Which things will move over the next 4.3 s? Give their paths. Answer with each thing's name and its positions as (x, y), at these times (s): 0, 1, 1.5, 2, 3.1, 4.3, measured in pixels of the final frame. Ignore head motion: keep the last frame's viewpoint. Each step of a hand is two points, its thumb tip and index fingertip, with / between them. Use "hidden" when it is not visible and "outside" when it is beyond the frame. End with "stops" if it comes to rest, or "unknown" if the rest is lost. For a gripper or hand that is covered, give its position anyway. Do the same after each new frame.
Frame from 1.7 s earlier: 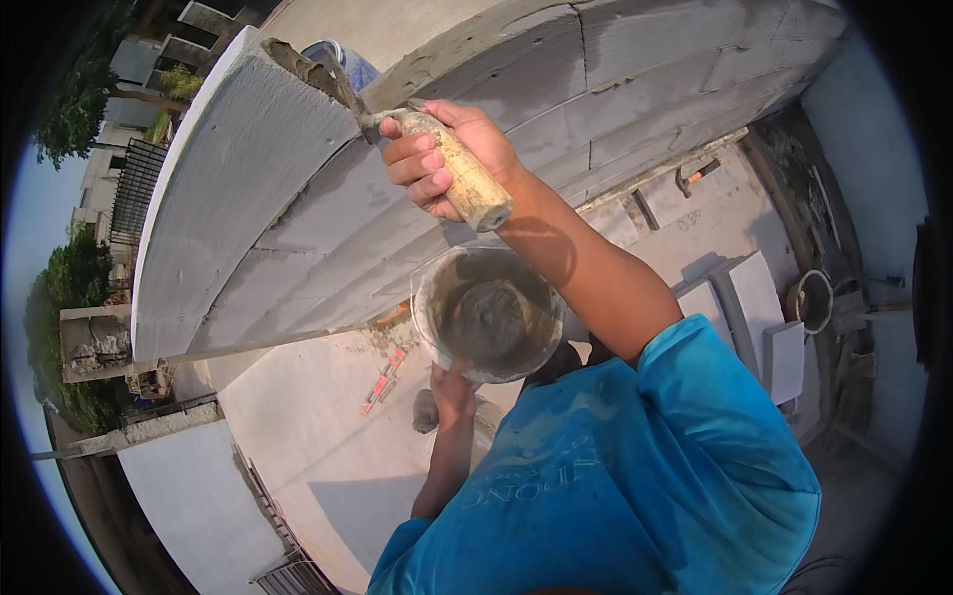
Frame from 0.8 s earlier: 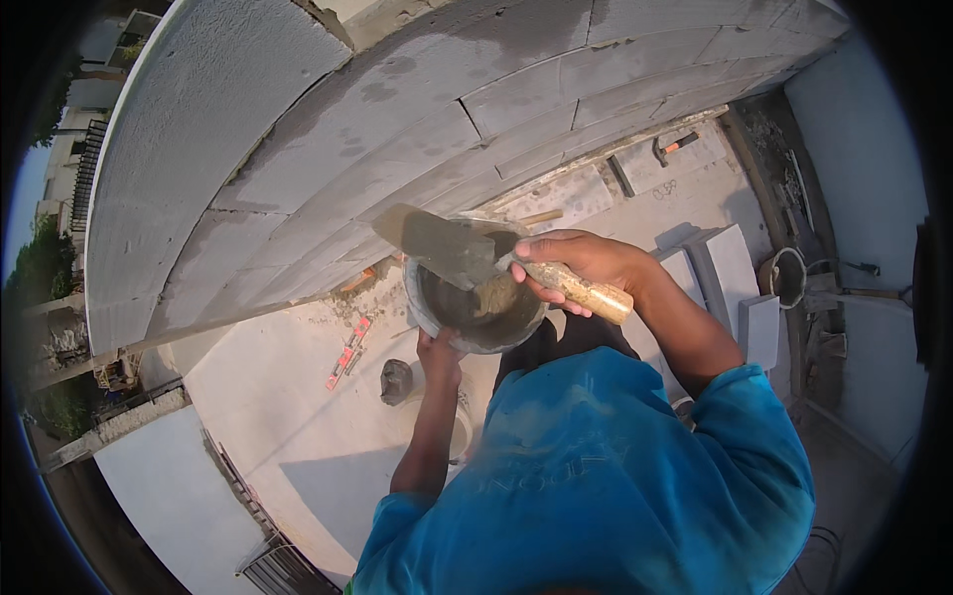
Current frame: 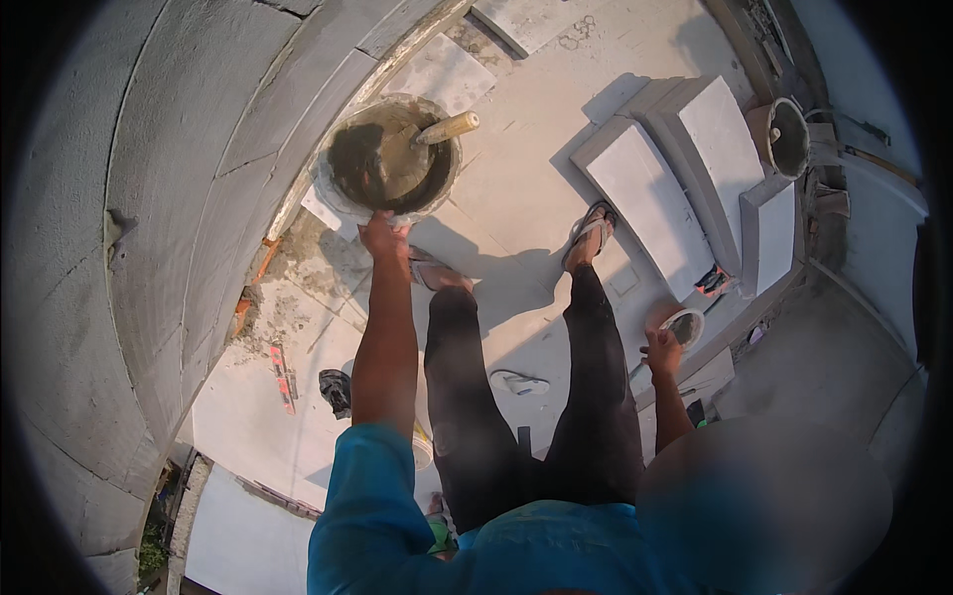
wooden-handled trowel: (417, 140) (452, 71) stops
orange mortar bucket: (387, 159) (432, 91) stops
long white aerated concrete block: (645, 201) (703, 208) (778, 212) (748, 216) hidden hidden
left hand: (386, 213)/(364, 208) (575, 128)/(549, 139) (629, 141)/(589, 90) (619, 178)/(641, 171) unknown
right hand: (645, 331)/(650, 333) (675, 287)/(669, 302) (691, 290)/(712, 300) (679, 313)/(702, 288) unknown

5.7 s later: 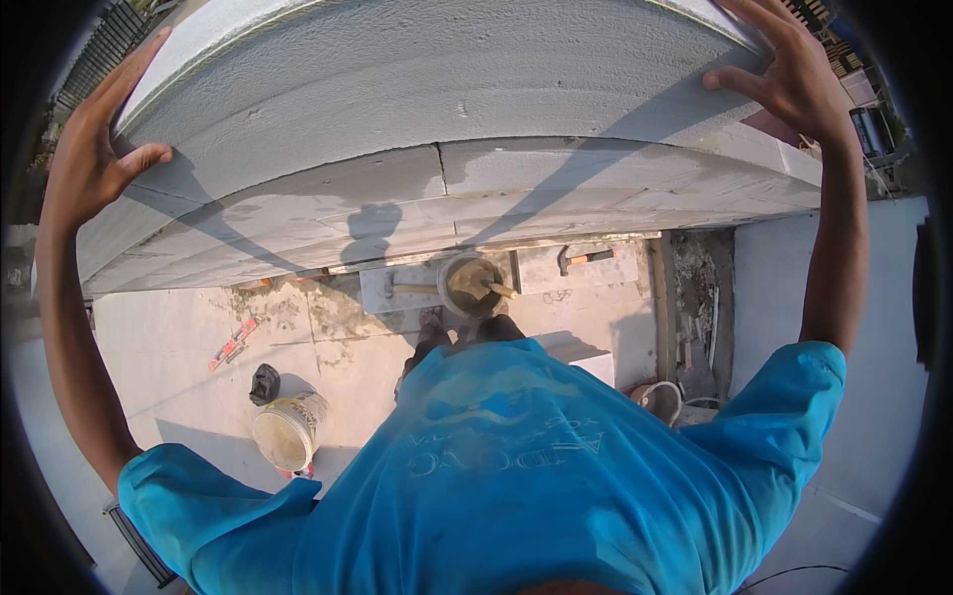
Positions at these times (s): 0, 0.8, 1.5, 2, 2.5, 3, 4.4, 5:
long white aerated concrete block: (432, 67) (408, 80) (413, 70) (398, 70) (373, 54) (341, 82) (513, 34) (473, 40)
left hand: (154, 162)/(162, 52) (172, 149)/(156, 68) (145, 164)/(156, 64) (157, 170)/(158, 65) (165, 156)/(159, 76) (155, 147)/(151, 87) (140, 171)/(141, 58) (124, 174)/(122, 81)
right hand: (707, 78)/outside (713, 77)/outside (729, 80)/outside (727, 82)/outside (719, 95)/outside (710, 94)/outside (798, 92)/(812, 45) (736, 68)/(721, 48)

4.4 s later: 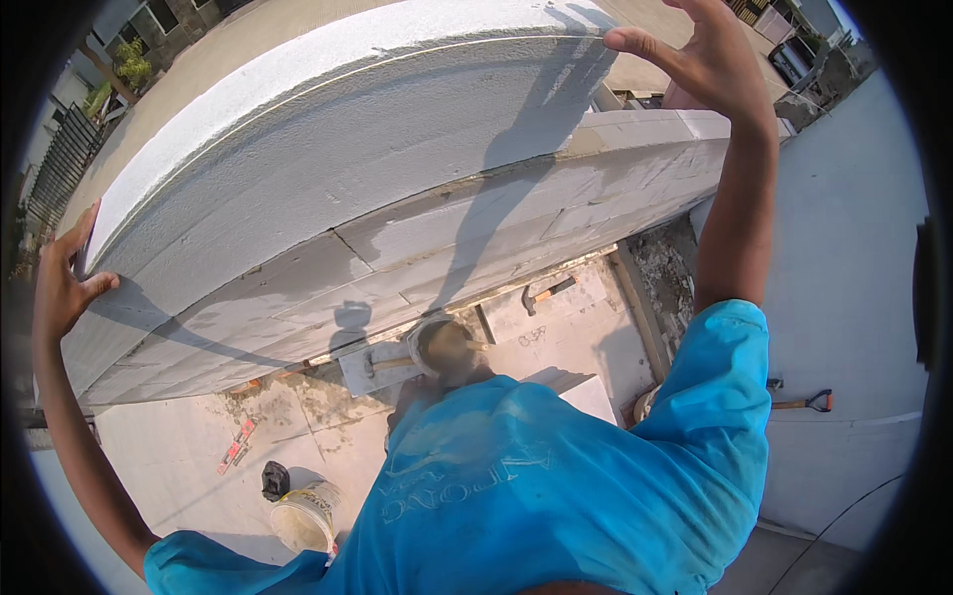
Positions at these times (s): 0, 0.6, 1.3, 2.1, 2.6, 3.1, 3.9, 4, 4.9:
long white aerated concrete block: (335, 134) (331, 139) (343, 143) (278, 176) (275, 159) (275, 159) (275, 159) (275, 159) (349, 125)
hammer with pale wooden handle: (387, 363) (387, 363) (387, 363) (387, 363) (387, 363) (379, 379) (366, 405) (374, 415) (703, 188)
left hand: (113, 302)/(93, 205) (100, 306)/(82, 224) (101, 307)/(90, 214) (86, 225)/(79, 243) (95, 243)/(93, 208) (407, 351)/(434, 364) (370, 414)/(377, 407) (384, 424)/(385, 415) (148, 264)/(145, 124)
right hand: (620, 47)/outside (585, 57)/(568, 45) (596, 60)/(570, 49) (645, 73)/(622, 59) (667, 223)/(660, 206) (430, 412)/(434, 393) (507, 480)/(506, 483) (476, 471)/(472, 477) (724, 154)/(703, 154)

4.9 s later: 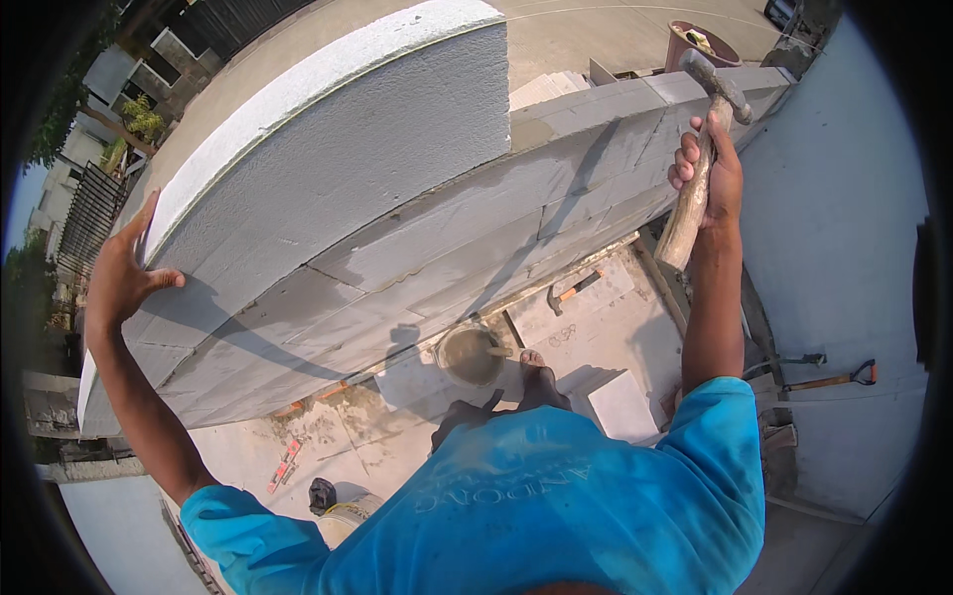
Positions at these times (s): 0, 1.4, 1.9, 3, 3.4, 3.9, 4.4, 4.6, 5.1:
long white aerated concrete block: (328, 156) (283, 190) (309, 173) (353, 136) (299, 186) (258, 220) (246, 230) stops
hammer with pale wooden handle: (703, 161) (179, 113) hidden (617, 138) outside (515, 217) (513, 349) (512, 375) (552, 511)
left hand: (172, 291)/(154, 184) (173, 289)/(144, 229) (181, 273)/(145, 192) (208, 259)/(193, 159) (152, 310)/(129, 255) (154, 295)/(139, 251) (145, 280)/(127, 235) (162, 321)/(158, 293) (471, 442)/(467, 440)
right hand: (710, 117)/(689, 122) (128, 163)/(146, 103) outside (595, 134)/(596, 119) outside (123, 217)/(131, 145) unknown

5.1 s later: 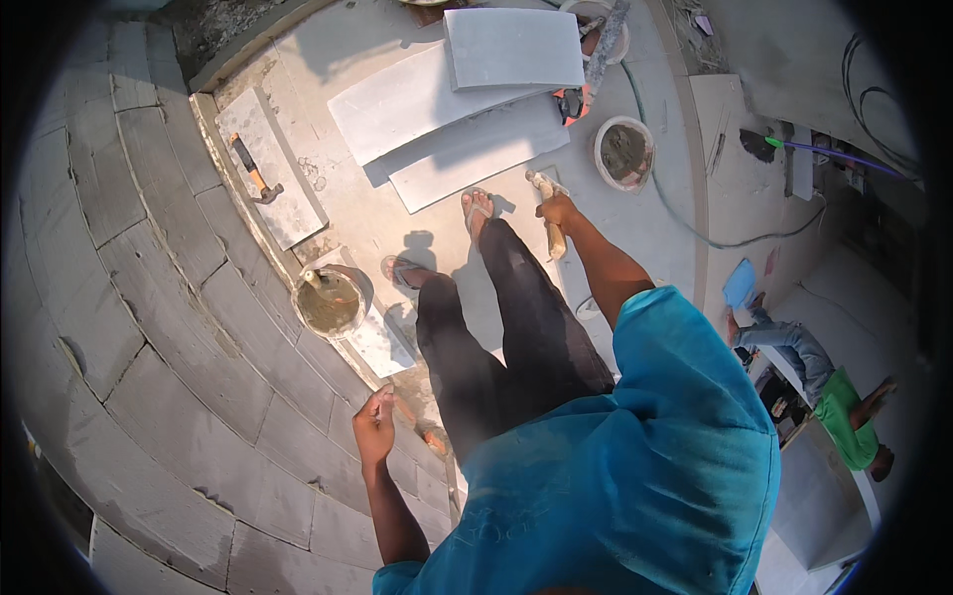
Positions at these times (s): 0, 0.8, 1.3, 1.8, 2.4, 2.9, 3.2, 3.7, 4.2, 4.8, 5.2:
wooden-handled trowel: (319, 289) (319, 289) (319, 289) (319, 289) (319, 289) (319, 289) (319, 289) (370, 254) (262, 160) (129, 83) (123, 53)
orange mortar bucket: (331, 299) (331, 299) (331, 299) (331, 299) (331, 299) (331, 299) (331, 306) (325, 297) (187, 282) (62, 214) hidden
long white aerated concrete block: (479, 155) (479, 155) (478, 168) (481, 177) (474, 164) (481, 152) (502, 149) stops
hammer with pale wooden handle: (551, 213) (494, 71) stops
left hand: (387, 397)/(390, 391) (412, 251)/(413, 250) (398, 196)/(398, 205) (391, 201)/(394, 220) (385, 175)/(383, 187) (385, 194)/(387, 194) (361, 315)/(369, 308) (364, 326)/(350, 320) (227, 324)/(204, 307) (87, 272)/(70, 260) (58, 178)/(55, 178)
right hand: (534, 214)/(542, 202) (554, 144)/(557, 143) (593, 133)/(591, 135) (595, 139)/(606, 139) (567, 170)/(572, 127) (572, 160)/(560, 136) (514, 189)/(505, 167) (374, 264)/(390, 245) (279, 209)/(244, 190) (86, 165)/(85, 129) (77, 107)/(79, 85)

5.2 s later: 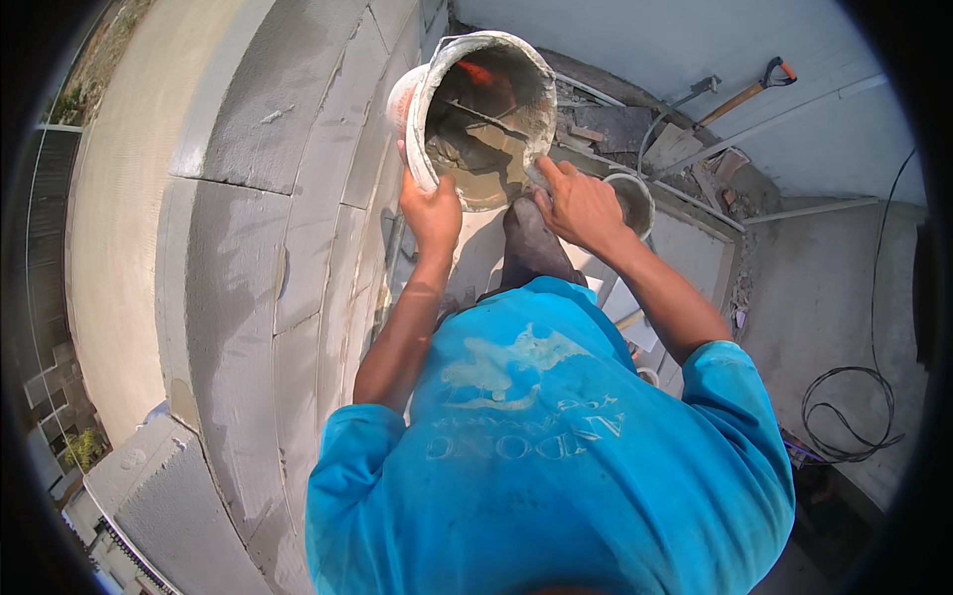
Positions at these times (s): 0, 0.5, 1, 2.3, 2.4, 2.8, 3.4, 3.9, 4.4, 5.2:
wooden-handled trowel: (529, 146) (522, 107) (490, 130) (481, 154) (489, 134) outside (449, 134) (503, 116) (466, 159) (291, 56)
orange mortar bucket: (476, 122) (478, 62) (433, 88) (421, 151) (428, 127) (459, 85) (451, 53) (442, 88) (429, 153) (414, 259)
left hand: (450, 174)/(431, 154) (477, 122)/(454, 117) (457, 148)/(431, 155) (452, 216)/(424, 222) (455, 197)/(426, 202) (475, 146)/(449, 150) (471, 108)/(445, 110) (479, 137)/(441, 146) (486, 188)/(455, 207) (476, 290)/(441, 311)
right hand: (539, 198)/(542, 171) (558, 101)/(545, 91) (533, 107)/(511, 101) (500, 114)/(496, 134) (514, 80)/(513, 104) outside (494, 65)/(482, 61) (511, 84)/(514, 96) (512, 122)/(487, 123) outside/(327, 31)

